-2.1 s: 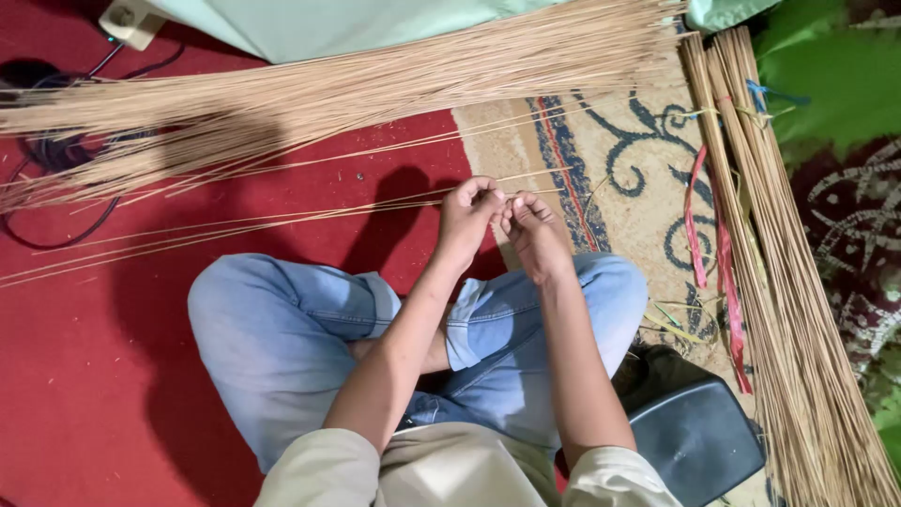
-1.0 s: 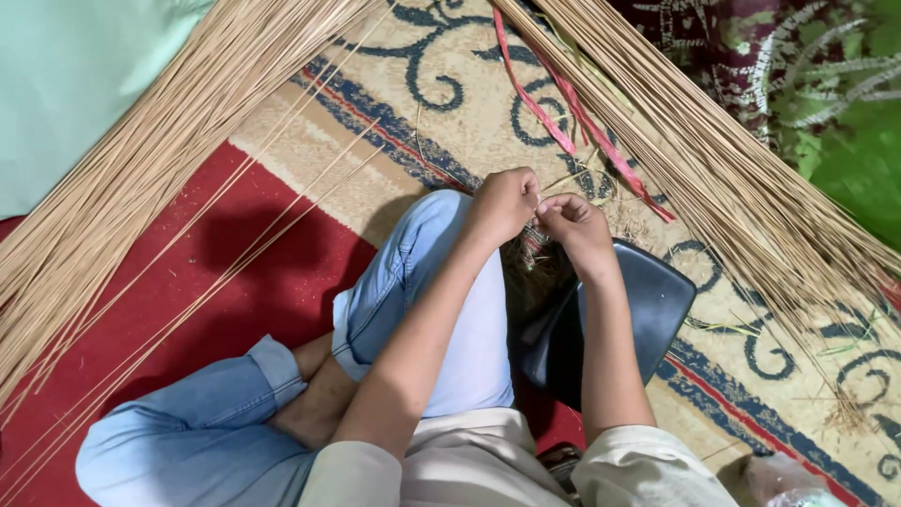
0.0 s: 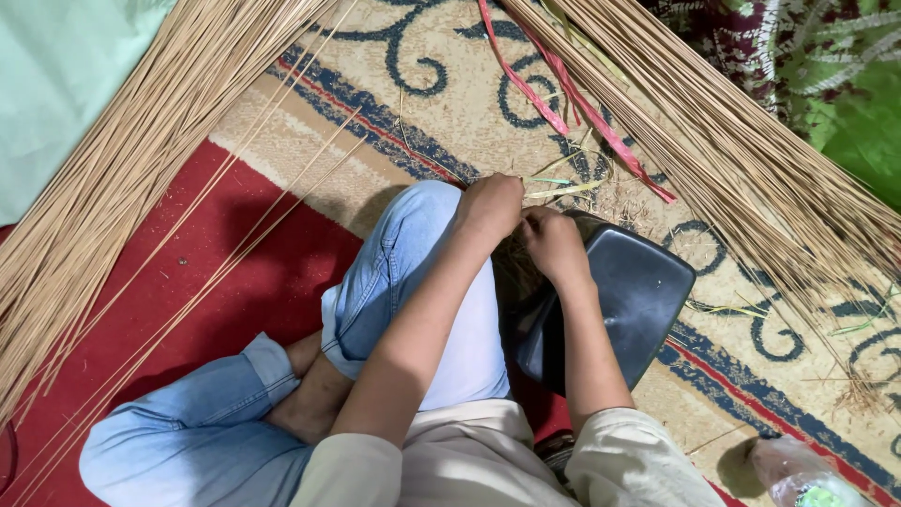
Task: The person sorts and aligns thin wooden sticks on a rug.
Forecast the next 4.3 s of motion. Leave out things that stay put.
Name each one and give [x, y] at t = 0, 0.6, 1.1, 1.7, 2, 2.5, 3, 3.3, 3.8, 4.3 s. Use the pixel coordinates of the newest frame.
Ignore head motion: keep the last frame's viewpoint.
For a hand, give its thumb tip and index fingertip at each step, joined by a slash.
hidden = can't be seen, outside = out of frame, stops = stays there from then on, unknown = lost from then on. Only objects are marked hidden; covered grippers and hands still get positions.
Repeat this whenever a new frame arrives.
small bunch of thin wooden sticks: [190, 301] [190, 301] [190, 301] [190, 301] [190, 301] [202, 321] [188, 325] [153, 381] [161, 360] [174, 354]
left hand: [509, 197]/[510, 202] [512, 215]/[516, 207] [515, 214]/[512, 207] [466, 232]/[458, 189] [343, 263]/[331, 232] [223, 309]/[198, 289] [201, 304]/[200, 300] [142, 363]/[141, 366] [164, 342]/[167, 346] [173, 338]/[178, 339]
right hand: [518, 220]/[514, 216] [519, 236]/[524, 228] [527, 222]/[519, 196] [519, 214]/[519, 190] [397, 194]/[390, 178] [304, 239]/[268, 205] [320, 207]/[311, 186] [284, 218]/[299, 207] [329, 125]/[336, 138] [326, 105]/[301, 137]

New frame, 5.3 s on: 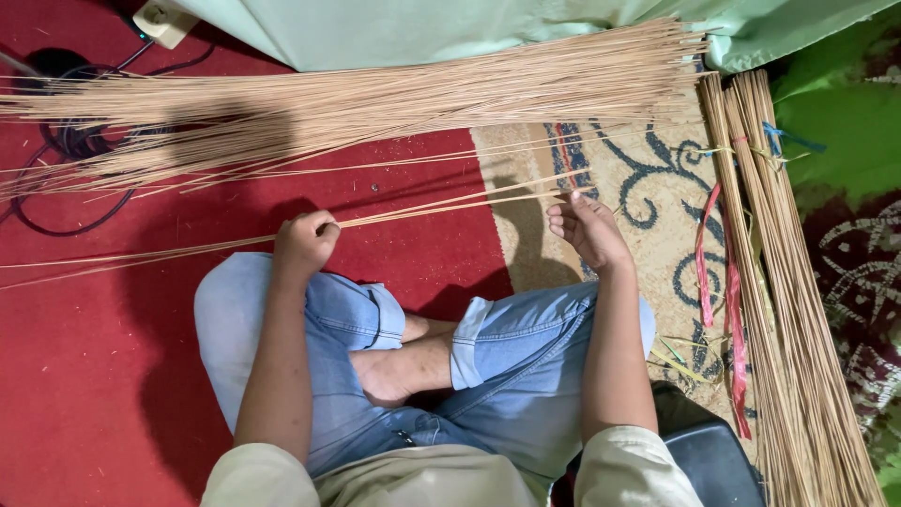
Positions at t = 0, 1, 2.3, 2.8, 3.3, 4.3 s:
small bunch of thin wooden sticks: [293, 234] [294, 233] [270, 232] [272, 237] stops
right hand: [573, 192]/[555, 196] [569, 195]/[557, 204] [541, 204]/[550, 212] [573, 197]/[561, 189] [579, 196]/[587, 169] [540, 219]/[548, 219]

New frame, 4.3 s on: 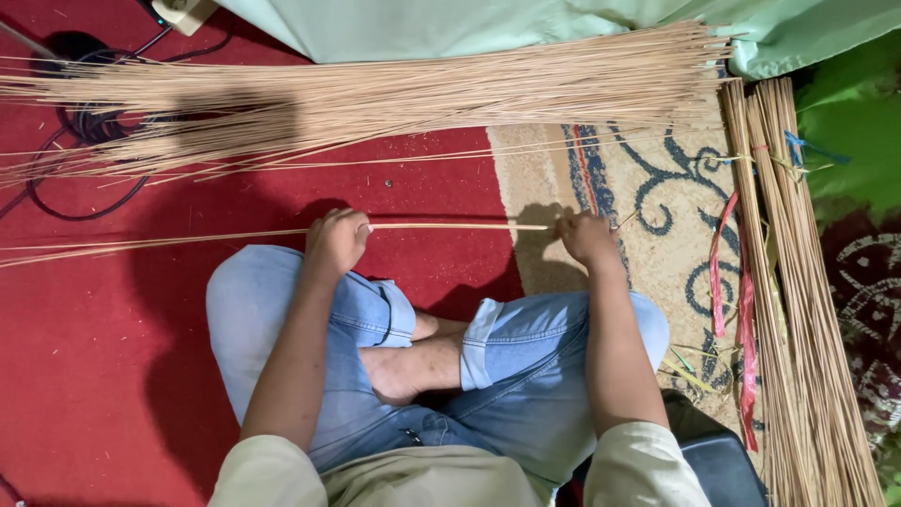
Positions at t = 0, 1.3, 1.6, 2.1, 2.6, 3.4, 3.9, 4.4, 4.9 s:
single thin wooden stick: [345, 162] [345, 162] [345, 162] [345, 162] [345, 162] [352, 181] [355, 186] [315, 274] [311, 294]
left hand: [366, 228]/[366, 233] [385, 237]/[383, 229] [384, 238]/[383, 227] [386, 240]/[385, 224] [393, 236]/[385, 224] [390, 180]/[393, 173] [369, 205]/[373, 189] [336, 274]/[333, 276] [395, 285]/[383, 289]
right hand: [553, 222]/[560, 222] [533, 231]/[532, 230] [536, 234]/[538, 228] [532, 241]/[538, 226] [518, 237]/[528, 225] [527, 219]/[529, 198] [536, 196]/[547, 153] [535, 274]/[541, 274] [549, 284]/[553, 283]

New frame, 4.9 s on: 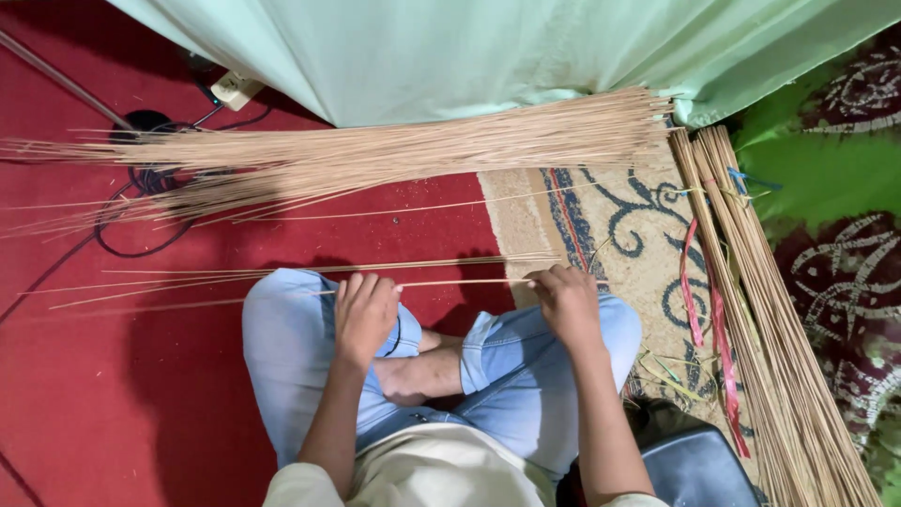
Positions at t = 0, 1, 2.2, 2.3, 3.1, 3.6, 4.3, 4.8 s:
single thin wooden stick: [331, 292] [455, 300] [417, 313] [460, 316] [471, 327] [439, 342] [343, 349] [305, 343]
left hand: [399, 287]/[389, 291] [380, 301]/[373, 309] [386, 310]/[382, 312] [372, 308]/[369, 310] [382, 322]/[377, 330] [409, 348]/[399, 350] [380, 343]/[374, 348] [384, 337]/[378, 342]
right hand: [529, 286]/[533, 285] [531, 311]/[531, 308] [507, 325]/[501, 320] [520, 323]/[513, 317] [505, 330]/[499, 329] [517, 342]/[510, 344] [601, 347]/[596, 349] [552, 346]/[549, 344]

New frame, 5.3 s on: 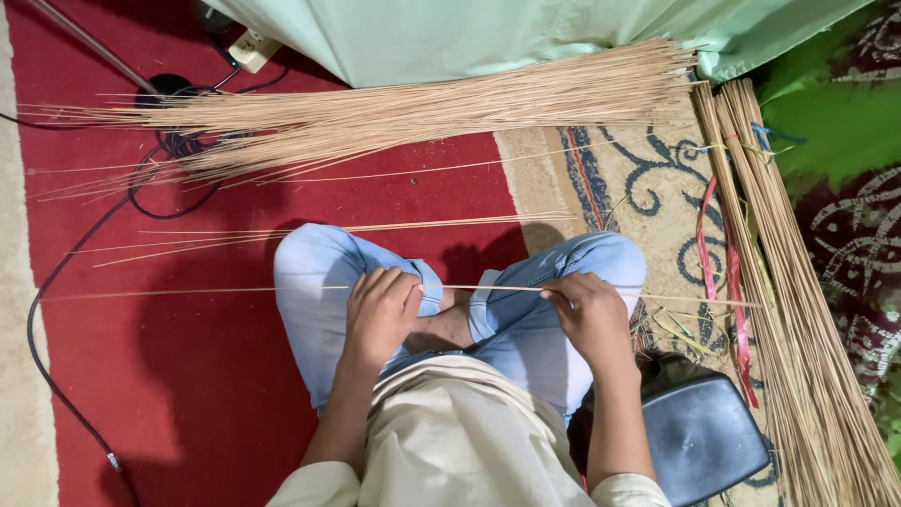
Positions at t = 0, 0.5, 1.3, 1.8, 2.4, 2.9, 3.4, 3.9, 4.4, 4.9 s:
single thin wooden stick: [408, 286] [467, 282] [505, 277] [489, 267] [386, 257] [333, 211] [330, 224] hidden hidden hidden
left hand: [421, 285]/[415, 289] [423, 281]/[411, 286] [418, 278]/[404, 285] [408, 276]/[396, 284] [435, 253]/[421, 260] [405, 207]/[397, 209] [402, 227]/[398, 219] [394, 223]/[395, 215] [405, 220]/[411, 220] [408, 225]/[412, 224]
right hand: [543, 295]/[541, 291] [545, 288]/[545, 286] [537, 276]/[540, 277] [536, 267]/[542, 267] [505, 240]/[509, 238] [538, 208]/[538, 203] [521, 234]/[523, 210] [506, 241]/[511, 211] stops

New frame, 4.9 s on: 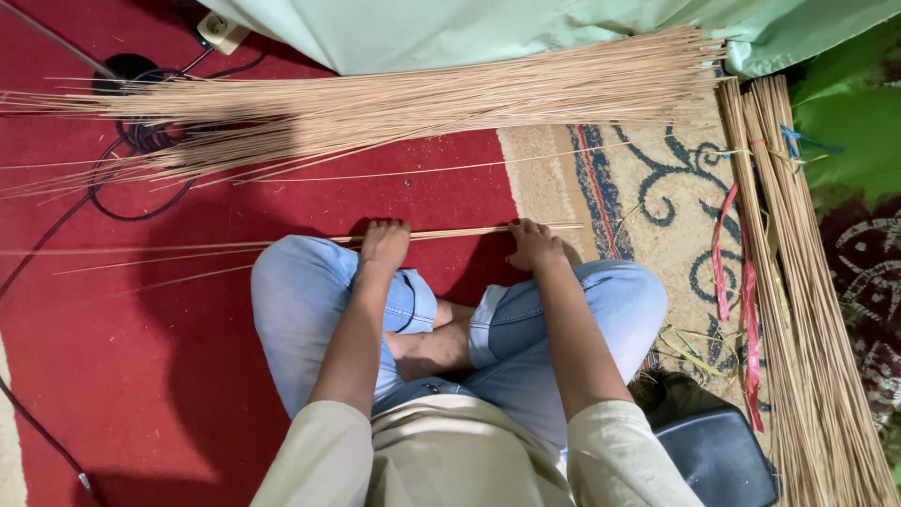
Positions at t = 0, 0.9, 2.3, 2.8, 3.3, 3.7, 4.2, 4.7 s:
small bunch of thin wooden sticks: [307, 242] [287, 245] [283, 244] [284, 239] [300, 247] [322, 239] [304, 230] [303, 232]
left hand: [400, 234]/[404, 232] [361, 239]/[353, 241] [365, 237]/[361, 238] [362, 236]/[356, 236] [387, 243]/[374, 244] [398, 237]/[385, 236] [385, 227]/[377, 229] [401, 226]/[392, 228]
right hand: [508, 257]/[509, 225] [550, 228]/[560, 236] [558, 225]/[564, 202] [543, 238]/[548, 235] [536, 236]/[542, 234] [542, 228]/[545, 223] [557, 217]/[576, 227] [547, 221]/[566, 213]

